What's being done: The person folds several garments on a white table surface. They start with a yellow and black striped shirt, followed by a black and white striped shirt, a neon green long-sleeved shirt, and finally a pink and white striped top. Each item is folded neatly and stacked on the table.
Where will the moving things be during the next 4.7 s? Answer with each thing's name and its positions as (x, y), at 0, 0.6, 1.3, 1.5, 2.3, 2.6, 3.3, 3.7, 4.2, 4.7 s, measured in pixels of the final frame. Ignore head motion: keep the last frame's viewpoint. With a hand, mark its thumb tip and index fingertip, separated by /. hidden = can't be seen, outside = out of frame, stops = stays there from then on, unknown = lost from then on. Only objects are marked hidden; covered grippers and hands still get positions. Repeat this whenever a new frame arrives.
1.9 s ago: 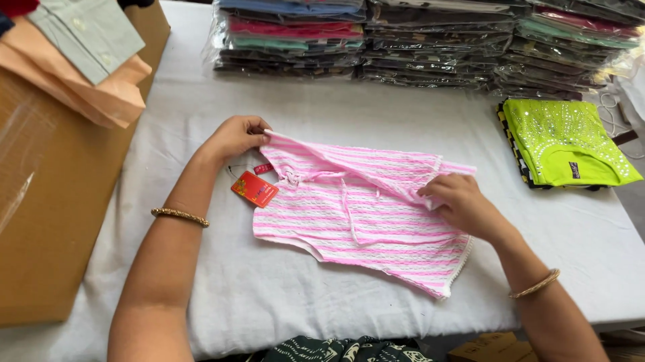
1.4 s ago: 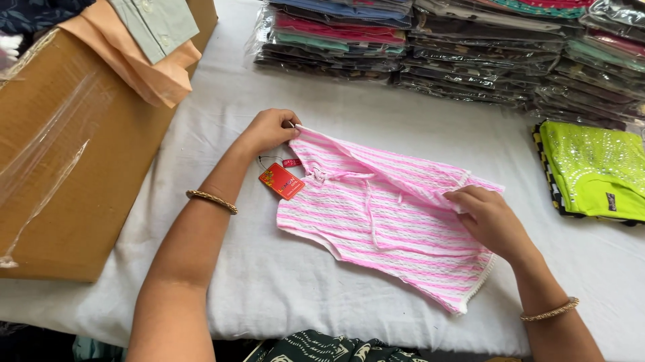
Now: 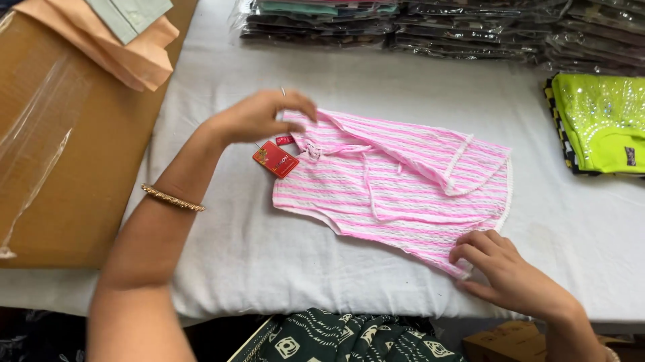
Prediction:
pink and white striped top: (393, 183) (379, 168) (388, 168) (387, 166) (381, 172) (380, 166) (384, 173) (379, 172) (376, 164) (387, 168)
left hand: (305, 124)/(316, 107) (283, 198)/(294, 186) (343, 211)/(363, 175) (423, 235)/(445, 198) (439, 245)/(449, 240) (435, 206)/(435, 203) (406, 186)/(417, 145) (383, 180)/(394, 150) (296, 119)/(304, 105) (296, 120)/(298, 122)
right hand: (455, 293)/(450, 259) (444, 166)/(448, 163) (435, 162)/(442, 155) (440, 162)/(447, 156) (459, 131)/(456, 123) (464, 127)/(456, 117) (445, 131)/(450, 117) (437, 153)/(440, 152) (440, 150)/(439, 136) (469, 117)/(463, 107)

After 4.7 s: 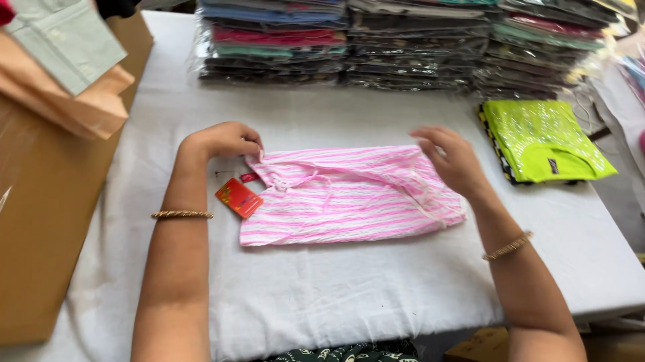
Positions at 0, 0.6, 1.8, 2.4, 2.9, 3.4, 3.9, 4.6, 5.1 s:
pink and white striped top: (351, 195) (347, 195) (345, 195) (360, 195) (348, 193) (342, 192) (329, 185) (310, 191) (319, 190)
left hand: (257, 155)/(260, 156) (262, 162)/(259, 158) (260, 168)/(262, 159) (273, 234)/(286, 215) (374, 241)/(378, 225) (426, 226)/(421, 221) (386, 214)/(387, 200) (373, 271)/(372, 262) (328, 216)/(339, 205)
right hand: (419, 143)/(412, 134) (424, 173)/(420, 160) (402, 178)/(406, 173) (400, 181)/(403, 175) (395, 187)/(403, 150) (402, 176)/(393, 174) (371, 151)/(367, 151) (348, 159)/(338, 153) (367, 159)/(360, 150)

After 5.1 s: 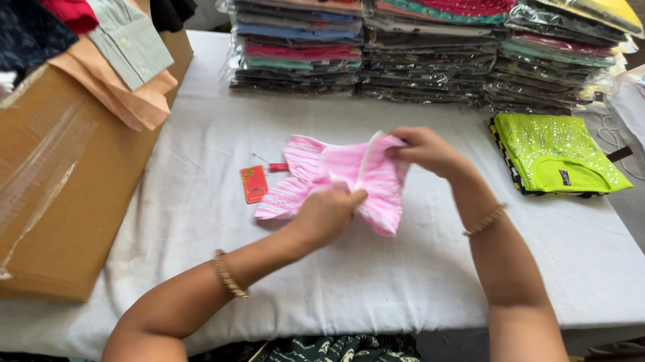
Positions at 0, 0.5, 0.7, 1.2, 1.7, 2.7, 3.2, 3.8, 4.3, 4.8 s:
pink and white striped top: (343, 183) (404, 73) (404, 105) (384, 193) (361, 151) (352, 181) (342, 167) (347, 174) (343, 173) (351, 162)
left hand: (351, 207)/(361, 197) (348, 66)/(366, 51) (382, 137)/(409, 122) (324, 167)/(321, 147) (299, 111)/(300, 87) (253, 216)/(264, 205) (261, 179)/(259, 174) (263, 182)/(256, 178) (252, 141)/(249, 129) (262, 127)/(264, 120)
right hand: (389, 156)/(382, 148) (458, 63)/(459, 55) (455, 103)/(453, 93) (431, 167)/(438, 137) (452, 164)/(456, 142) (428, 257)/(410, 221) (416, 171)/(419, 171) (424, 186)/(430, 184) (380, 172)/(384, 156) (412, 117)/(411, 111)

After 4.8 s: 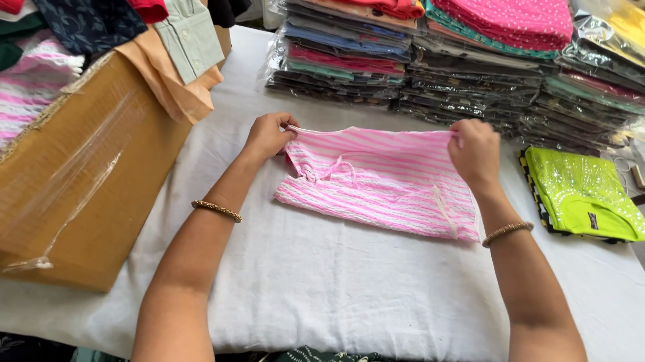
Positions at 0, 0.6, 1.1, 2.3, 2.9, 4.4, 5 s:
pink and white striped top: (381, 181) (376, 196) (378, 197) (385, 200) (380, 200) (366, 192) (335, 189)
left hand: (294, 135)/(296, 128) (287, 160)/(295, 162) (302, 146)/(317, 140) (289, 204)/(281, 210) (351, 199)/(345, 173) (419, 245)/(414, 203) (367, 265)/(366, 224)
right hand: (451, 141)/(450, 135) (447, 209)/(439, 203) (422, 189)/(416, 174) (401, 203)/(395, 176) (395, 203)/(391, 175) (430, 192)/(443, 168) (357, 180)/(359, 171)

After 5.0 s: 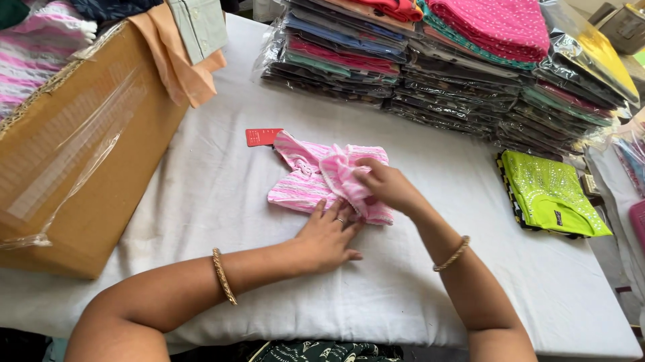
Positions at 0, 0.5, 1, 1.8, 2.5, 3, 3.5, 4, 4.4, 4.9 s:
pink and white striped top: (333, 181) (341, 176) (328, 171) (329, 169) (380, 181) (375, 200) (376, 204) (375, 203) (374, 204) (369, 198)
left hand: (362, 256)/(360, 217) (325, 233)/(329, 197) (291, 195)/(295, 164) (287, 189)/(300, 166) (356, 174)/(336, 136) (346, 209)/(340, 180) (350, 205)/(343, 184) (360, 192)/(348, 169) (377, 214)/(371, 176) (348, 170)/(348, 159)
right hand: (356, 174)/(355, 166) (359, 209)/(348, 174) (335, 200)/(320, 173) (320, 193)/(313, 170) (425, 161)/(404, 157) (406, 202)/(413, 183) (401, 203)/(403, 182) (400, 203)/(396, 192) (395, 207)/(397, 184) (371, 232)/(381, 187)

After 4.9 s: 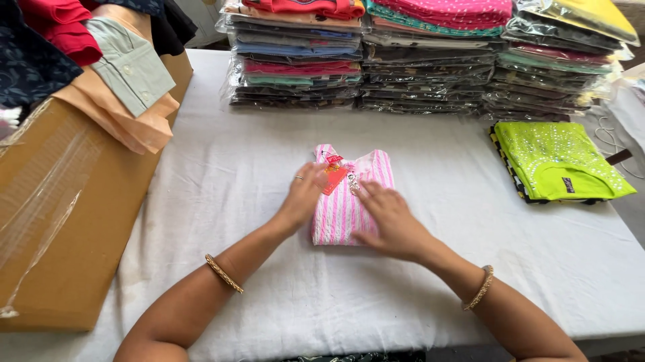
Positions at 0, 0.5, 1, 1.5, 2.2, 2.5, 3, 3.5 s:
pink and white striped top: (353, 199) (359, 193) (434, 160) (557, 104) (543, 142) (534, 150) (528, 147) (535, 156)
left hand: (323, 177)/(324, 164) (324, 195)/(320, 169) (312, 182)/(308, 163) (313, 194)/(311, 175) (316, 197)/(316, 178) stops
right hand: (353, 234)/(355, 187) (346, 239)/(329, 202) (464, 139)/(457, 128) (582, 127)/(576, 107) (546, 182)/(524, 150) (546, 184)/(533, 158) (546, 157)/(556, 144) (578, 187)/(590, 187)

